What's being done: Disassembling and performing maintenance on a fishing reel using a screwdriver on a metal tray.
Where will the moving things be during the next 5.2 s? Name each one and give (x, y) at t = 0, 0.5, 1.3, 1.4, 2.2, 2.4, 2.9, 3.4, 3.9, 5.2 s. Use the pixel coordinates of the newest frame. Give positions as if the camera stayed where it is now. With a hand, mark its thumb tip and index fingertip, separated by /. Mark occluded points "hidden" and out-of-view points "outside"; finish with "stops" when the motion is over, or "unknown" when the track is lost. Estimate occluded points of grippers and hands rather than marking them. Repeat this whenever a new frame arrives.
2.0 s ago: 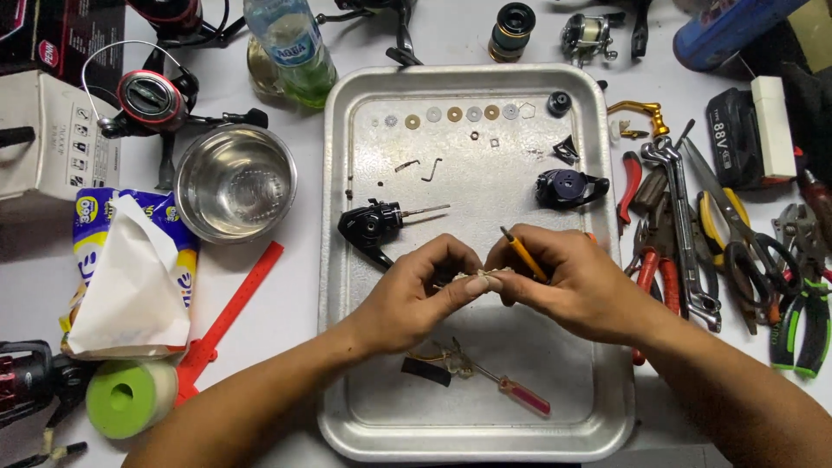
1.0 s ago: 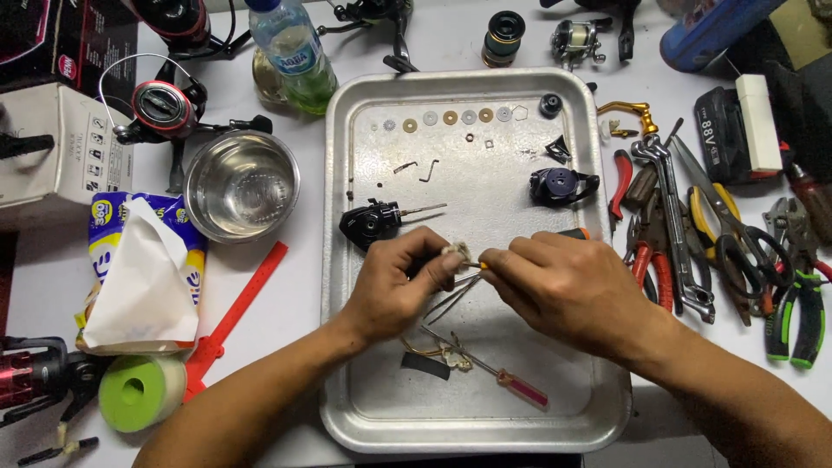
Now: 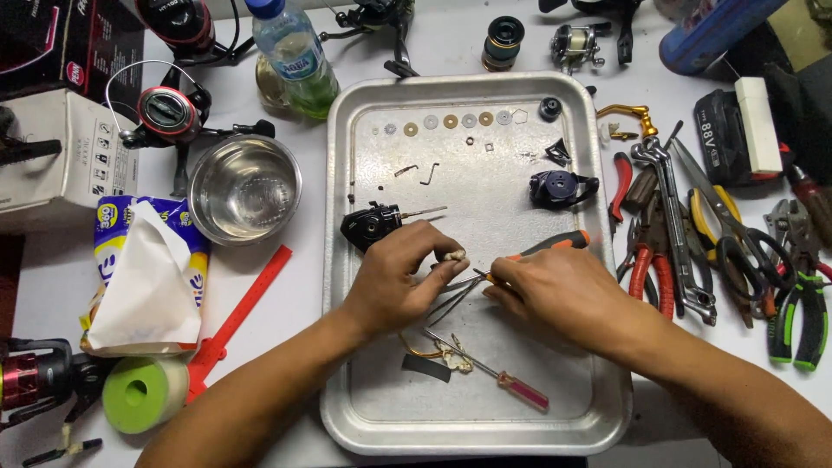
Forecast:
yellow-handled screwdriver: (495, 279) (496, 282) (509, 341) stops
dirty twisted tissue: (455, 256) (456, 259) hidden hidden (455, 253) (447, 258) (476, 261) (474, 254) (469, 240) (466, 262)
small black reel part with round hole: hidden hidden (447, 291) (448, 291) (444, 332) (443, 233) (454, 264) (441, 250) (424, 242) (447, 250)
left hand: (464, 259)/(464, 253) (472, 272)/(470, 239) (414, 286)/(448, 198) (433, 308)/(450, 203) (458, 347)/(464, 339) (434, 238)/(435, 242) (442, 260)/(449, 273) (428, 249)/(439, 263) (410, 243)/(419, 254) (437, 251)/(447, 261)
right hand: (498, 289)/(512, 286) (502, 293)/(516, 286) (458, 291)/(454, 270) (457, 299)/(455, 273) (480, 248)/(477, 227) (463, 260)/(452, 241) (476, 259)/(469, 243) (481, 262)/(465, 245) (509, 240)/(496, 222) (481, 258)/(473, 228)

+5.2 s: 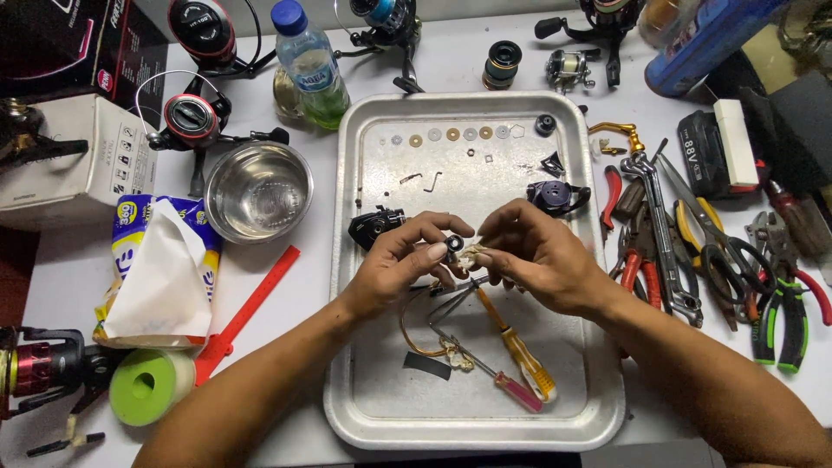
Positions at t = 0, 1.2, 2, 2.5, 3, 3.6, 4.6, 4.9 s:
left hand: (443, 246)/(451, 256) (430, 242)/(441, 255) (444, 243)/(451, 250) (454, 250)/(459, 253) (452, 248)/(453, 255) (456, 253)/(453, 263) stops
right hand: (483, 255)/(476, 228) (488, 250)/(481, 257) (485, 248)/(477, 249) (482, 243)/(472, 246) (485, 253)/(480, 245) (484, 254)/(477, 260) stops

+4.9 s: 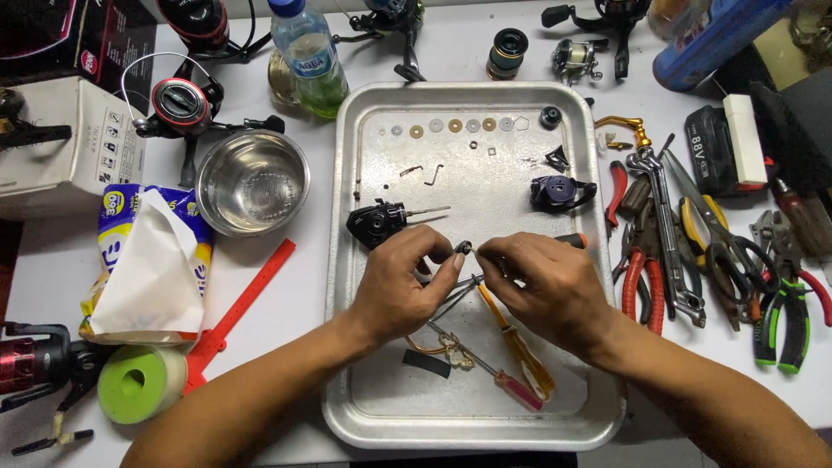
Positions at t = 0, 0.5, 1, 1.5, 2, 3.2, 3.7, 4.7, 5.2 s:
small black reel part with round hole: (463, 248) (464, 248) (476, 264) (474, 270) (478, 267) (480, 263) (475, 267) (473, 262) (470, 258)
left hand: (462, 254)/(452, 264) (464, 259)/(456, 266) (473, 276)/(465, 264) (466, 266)/(464, 261) (462, 264)/(458, 247) (474, 272)/(475, 247) (476, 278)/(479, 244) (476, 279)/(477, 242) (474, 277)/(475, 237)
right hand: (478, 256)/(477, 253) (478, 252)/(469, 250) (476, 268)/(480, 250) (478, 275)/(475, 237) (485, 272)/(477, 233) (485, 263)/(480, 230) (484, 266)/(479, 255) (487, 258)/(481, 250) (489, 260)/(485, 245)

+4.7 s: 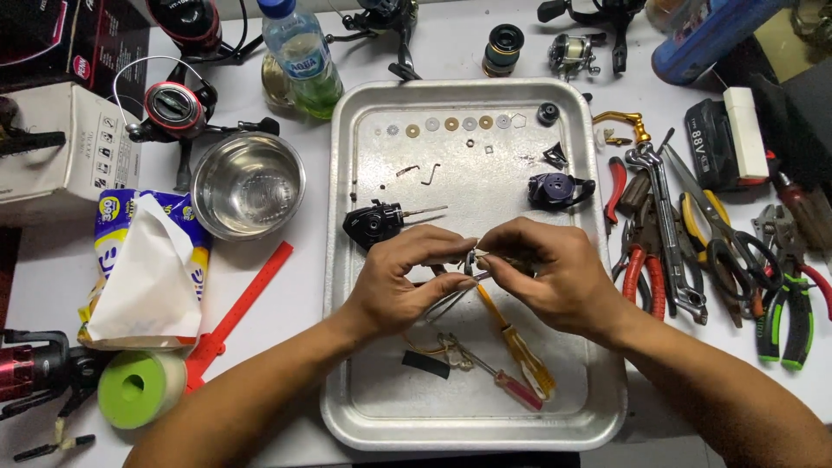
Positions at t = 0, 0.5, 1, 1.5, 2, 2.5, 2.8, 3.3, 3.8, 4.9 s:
dirty twisted tissue: (481, 255) (481, 249) (475, 257) (477, 259) (475, 254) (474, 256) (478, 252) (488, 244) (462, 262) (457, 262)
small black reel part with round hole: (469, 263) (467, 259) (465, 261) (470, 264) (463, 256) (466, 261) (458, 263) (444, 241) (411, 314) (473, 256)
left hand: (472, 279)/(473, 242) (470, 278)/(471, 237) (466, 260)/(474, 247) (474, 281)/(473, 245) (469, 267)/(472, 240) (470, 272)/(471, 247) (449, 246)/(461, 243) (436, 250)/(450, 223) (443, 240)/(449, 216) (443, 261)/(448, 234)
right hand: (483, 258)/(477, 250) (486, 260)/(481, 245) (484, 261)/(483, 269) (482, 262)/(476, 251) (486, 260)/(481, 251) (482, 263)/(477, 260) (494, 252)/(492, 254) (503, 249)/(509, 232) (484, 263)/(476, 248) (492, 250)/(474, 250)

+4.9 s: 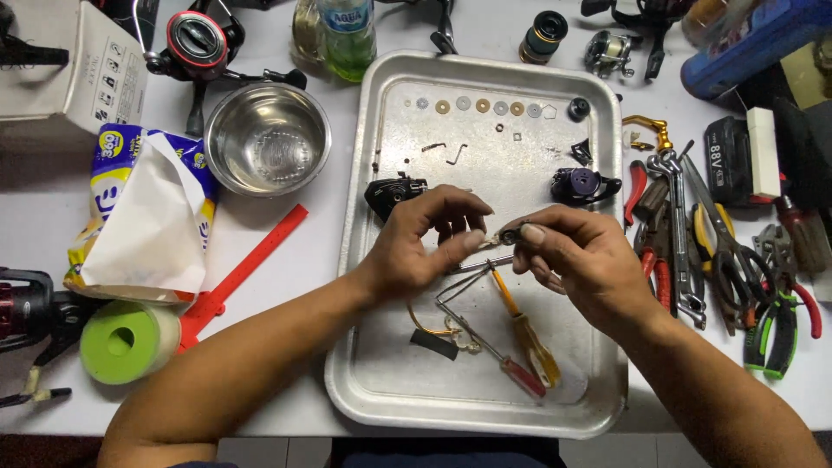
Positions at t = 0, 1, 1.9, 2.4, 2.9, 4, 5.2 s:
yellow-handled screwdriver: (520, 321) (520, 321) (520, 321) (520, 321) (520, 321) (531, 248) (527, 243)
dirty twisted tissue: (489, 242) (542, 219) stops
small black reel part with round hole: (510, 237) (515, 274) (523, 281) (520, 279) (491, 225) (511, 255) (502, 232)
left hand: (482, 237)/(488, 211) (518, 283)/(517, 262) (520, 288)/(533, 269) (518, 292)/(524, 270) (487, 234)/(496, 214) (505, 251)/(525, 251) (498, 230)/(517, 242)
right hand: (529, 233)/(507, 232) (521, 270)/(500, 279) (534, 276)/(505, 283) (525, 278)/(492, 285) (548, 245)/(531, 253) (545, 231)/(536, 224) (611, 217)/(599, 214)

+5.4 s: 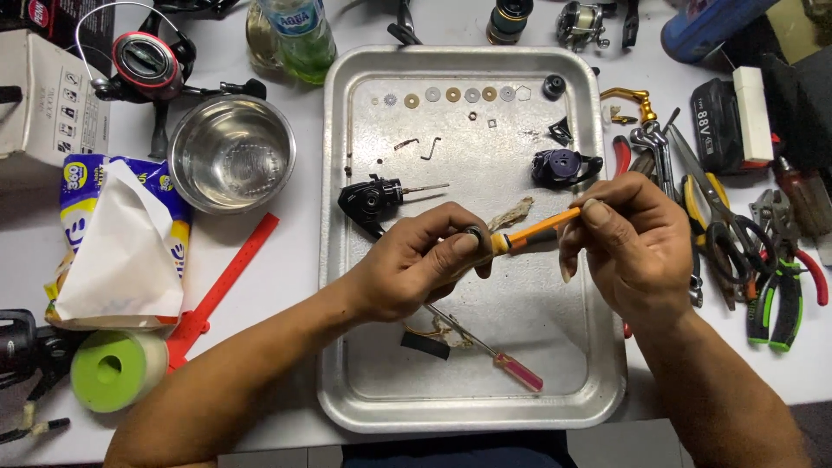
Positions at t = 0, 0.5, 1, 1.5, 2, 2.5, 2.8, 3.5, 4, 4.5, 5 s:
yellow-handled screwdriver: (499, 243) (512, 248) (492, 238) (482, 259) (490, 269) (494, 273) (489, 268) (541, 243) (580, 223) (600, 250) (586, 264)
small black reel part with round hole: (474, 239) (485, 239) (462, 233) (462, 253) (474, 268) (478, 272) (470, 263) (473, 238) (451, 211) (466, 235) (473, 252)
left hand: (469, 245)/(487, 247) (475, 236)/(498, 246) (458, 237)/(478, 247) (456, 254)/(475, 258) (472, 270)/(486, 275) (475, 275)/(486, 279) (469, 268)/(482, 271) (476, 249)/(487, 248) (454, 221)/(473, 209) (469, 251)/(471, 232) (479, 273)/(484, 248)
right hand: (592, 210)/(594, 210) (549, 232)/(524, 235) (528, 254)/(520, 253) (530, 259)/(514, 256) (520, 277)/(509, 254) (513, 286)/(506, 250) (533, 270)/(522, 260) (492, 256)/(490, 230) (589, 198)/(597, 188) (583, 261)/(575, 238) (566, 265)/(560, 254)

